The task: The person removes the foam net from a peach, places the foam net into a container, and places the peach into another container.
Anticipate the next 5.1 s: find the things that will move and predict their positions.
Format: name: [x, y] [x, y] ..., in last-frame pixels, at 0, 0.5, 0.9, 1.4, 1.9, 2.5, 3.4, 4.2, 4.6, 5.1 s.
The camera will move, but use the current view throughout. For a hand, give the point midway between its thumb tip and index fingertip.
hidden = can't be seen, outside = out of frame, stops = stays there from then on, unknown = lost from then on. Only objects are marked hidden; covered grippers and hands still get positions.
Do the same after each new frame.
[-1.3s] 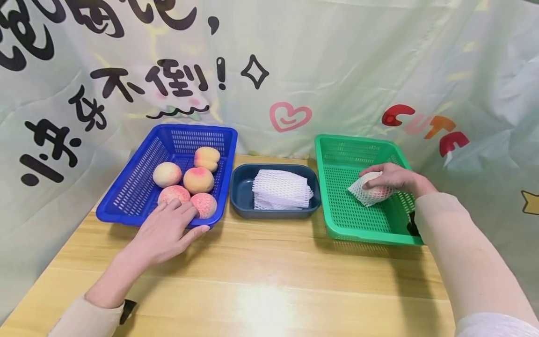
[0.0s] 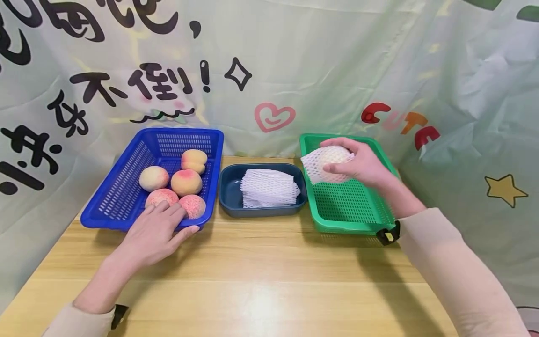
pale yellow and pink peach: [333, 165] [300, 190] [272, 216] [265, 233] stops
white foam net sleeve: [327, 165] [295, 190] [267, 217] [261, 234] stops
left hand: [192, 229] [193, 228] [193, 228] [193, 227] [192, 227] [193, 228] [193, 229] [192, 230] [193, 229] [206, 211]
right hand: [328, 156] [292, 182] [268, 211] [259, 233] [261, 238] [264, 229] [316, 203] [359, 228] stops

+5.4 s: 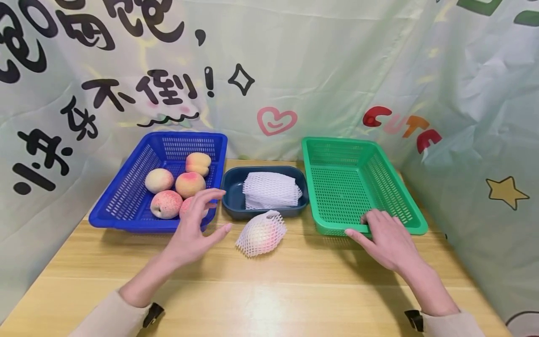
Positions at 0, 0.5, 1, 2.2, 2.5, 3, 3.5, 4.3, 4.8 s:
pale yellow and pink peach: [264, 235] [264, 235] [263, 233] [265, 235] [266, 234] [264, 211] [267, 194] [263, 188] [266, 187]
white foam net sleeve: [262, 235] [262, 235] [263, 233] [268, 235] [269, 234] [268, 212] [272, 193] [268, 186] [270, 186]
left hand: [231, 211] [258, 221] [266, 225] [275, 236] [275, 235] [277, 214] [281, 197] [275, 191] [277, 190]
right hand: [360, 229] [360, 229] [361, 229] [360, 229] [361, 229] [360, 230] [348, 208] [279, 173] [271, 180]

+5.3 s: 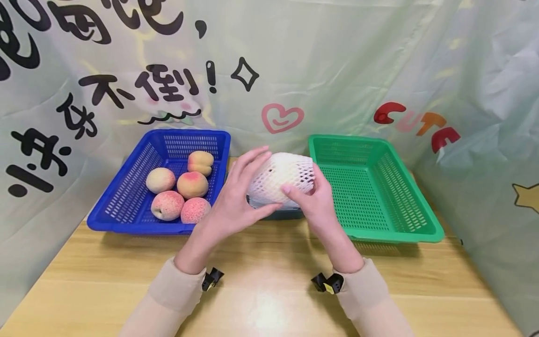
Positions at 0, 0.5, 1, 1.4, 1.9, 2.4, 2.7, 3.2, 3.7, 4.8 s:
pale yellow and pink peach: [281, 179] [290, 172] [292, 170] [288, 172] [280, 176] [274, 185] [273, 185] [269, 181] [264, 177] [218, 163]
white foam net sleeve: [282, 179] [289, 172] [293, 171] [290, 173] [282, 176] [274, 184] [273, 183] [273, 179] [281, 176] [281, 179]
left hand: [280, 181] [254, 169] [265, 182] [266, 182] [269, 182] [275, 190] [273, 189] [268, 186] [266, 178] [224, 163]
right hand: [292, 173] [303, 167] [308, 165] [304, 167] [295, 170] [283, 178] [284, 176] [288, 172] [293, 170] [301, 175]

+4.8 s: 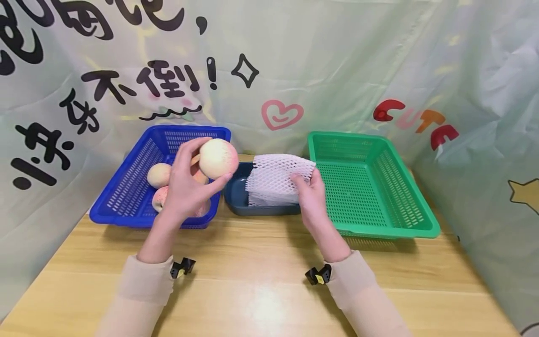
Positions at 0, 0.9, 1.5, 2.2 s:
pale yellow and pink peach: [218, 158] [164, 154] [165, 136] [174, 152]
white foam net sleeve: [280, 175] [273, 188] [269, 188] [268, 188]
left hand: [223, 158] [167, 150] [171, 132] [177, 149]
right hand: [299, 171] [296, 179] [287, 190] [282, 186]

